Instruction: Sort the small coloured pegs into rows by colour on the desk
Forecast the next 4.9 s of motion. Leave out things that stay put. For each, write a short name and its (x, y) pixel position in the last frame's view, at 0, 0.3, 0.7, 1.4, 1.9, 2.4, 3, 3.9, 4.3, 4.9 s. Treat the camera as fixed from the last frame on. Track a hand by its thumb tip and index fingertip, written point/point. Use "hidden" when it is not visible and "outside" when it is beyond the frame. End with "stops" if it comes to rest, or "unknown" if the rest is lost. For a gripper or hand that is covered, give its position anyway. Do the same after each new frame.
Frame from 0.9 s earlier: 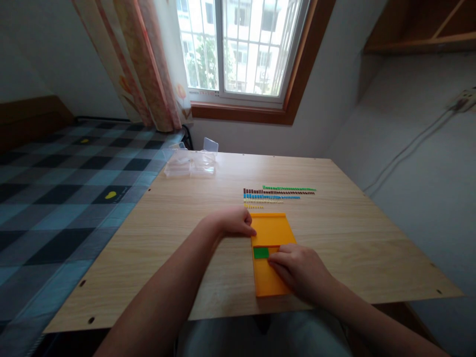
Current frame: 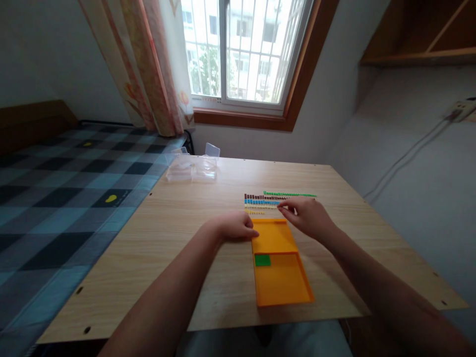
small green peg: (265, 192) (265, 192) (262, 192) (256, 192) (280, 246) (282, 264) (278, 264) (273, 258) stops
left hand: (256, 237)/(243, 239) (257, 235)/(243, 239) (257, 235)/(244, 239) (257, 235)/(244, 239) (259, 233)/(243, 236) (260, 234)/(242, 236) (266, 247)/(262, 241) (263, 254)/(268, 248) stops
right hand: (283, 210)/(279, 210) (270, 189)/(268, 190) (265, 192)/(267, 192) (260, 193)/(259, 193) (280, 247)/(279, 251) (287, 265)/(289, 272) (285, 264)/(285, 271) (282, 263)/(278, 267) stops

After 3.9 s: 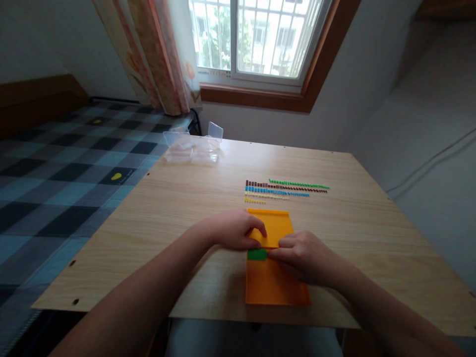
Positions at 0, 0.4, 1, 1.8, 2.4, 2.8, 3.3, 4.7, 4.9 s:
small green peg: (269, 179) (269, 179) (269, 179) (269, 179) (269, 179) (269, 179) (263, 179) (271, 262) (270, 261)
right hand: (278, 258)/(274, 261) (278, 255)/(274, 259) (279, 257)/(275, 263) (277, 260)/(276, 267) (294, 209)/(288, 209) (274, 177)/(273, 178) (263, 178)/(266, 179) (277, 263)/(277, 268) (276, 263)/(278, 268)

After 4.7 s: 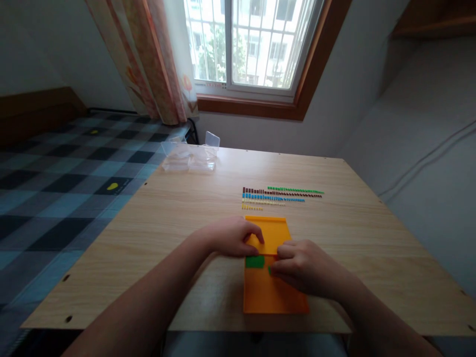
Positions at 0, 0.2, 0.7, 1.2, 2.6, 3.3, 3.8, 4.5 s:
small green peg: (269, 188) (269, 188) (269, 188) (269, 188) (269, 188) (267, 187) (269, 182) (270, 273)
right hand: (276, 270)/(276, 275) (275, 270)/(277, 275) (274, 267)/(270, 269) (274, 265)/(271, 269) (287, 230)/(282, 232) (269, 186)/(267, 188) (271, 182)/(269, 183) (276, 275)/(271, 280)

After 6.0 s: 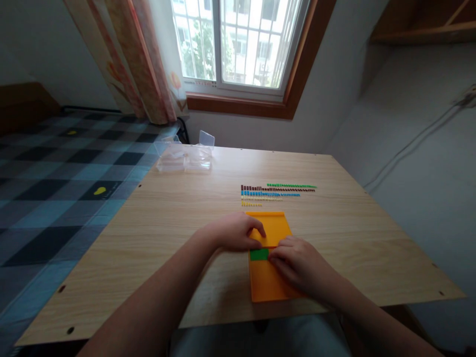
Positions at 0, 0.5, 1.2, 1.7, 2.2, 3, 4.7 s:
small green peg: (268, 184) (268, 184) (268, 184) (268, 184) (270, 178) (282, 266) (270, 252)
small green peg: (270, 184) (270, 184) (270, 184) (270, 184) (272, 179) (280, 277) (280, 277)
left hand: (258, 247)/(263, 240) (257, 246)/(263, 240) (258, 237)/(261, 235) (254, 207)/(252, 212) (251, 206)/(247, 212) (257, 233)/(244, 234) (257, 246)/(262, 239)
right hand: (274, 260)/(271, 265) (286, 234)/(280, 236) (271, 180)/(268, 181) (268, 184)/(267, 183) (271, 178)/(269, 178) (285, 266)/(283, 270) (287, 263)/(282, 269)

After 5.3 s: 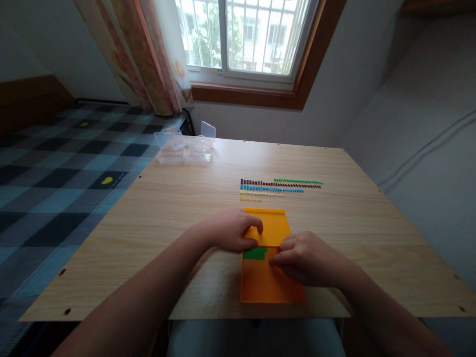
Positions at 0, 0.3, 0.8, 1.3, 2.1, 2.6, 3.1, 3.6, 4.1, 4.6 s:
small green peg: (275, 179) (275, 179) (275, 179) (275, 179) (275, 179) (275, 179) (274, 178) (273, 176) (277, 270) (273, 271)
left hand: (252, 244)/(259, 237) (253, 244)/(259, 237) (253, 243)/(259, 237) (253, 243)/(259, 237) (253, 243)/(259, 237) (254, 229)/(256, 225) (244, 201)/(242, 203) (245, 208)/(240, 211) (255, 240)/(244, 238) (254, 244)/(242, 241)

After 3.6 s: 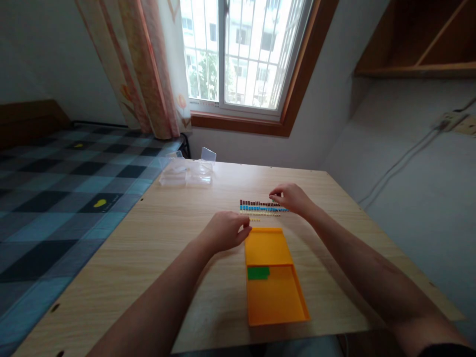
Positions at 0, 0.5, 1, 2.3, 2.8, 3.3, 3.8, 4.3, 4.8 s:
small green peg: (271, 197) (282, 289) (278, 290) hidden hidden hidden hidden hidden hidden
small green peg: hidden (275, 201) (275, 201) (275, 201) (275, 201) (271, 200) (276, 196) (281, 272) (283, 274)
left hand: (248, 228)/(243, 232) (259, 260)/(248, 258) (258, 264)/(246, 261) (261, 259)/(247, 260) (255, 225)/(241, 233) (254, 225)/(242, 232) (253, 231)/(241, 237) (261, 259)/(250, 259) (263, 267)/(267, 261)
right hand: (272, 198)/(271, 199) (286, 289)/(283, 296) (283, 289)/(281, 297) (294, 255)/(289, 255) (280, 198)/(278, 198) (273, 199)/(271, 199) (276, 198)/(274, 199) (284, 277)/(286, 285) (289, 276)/(288, 285)

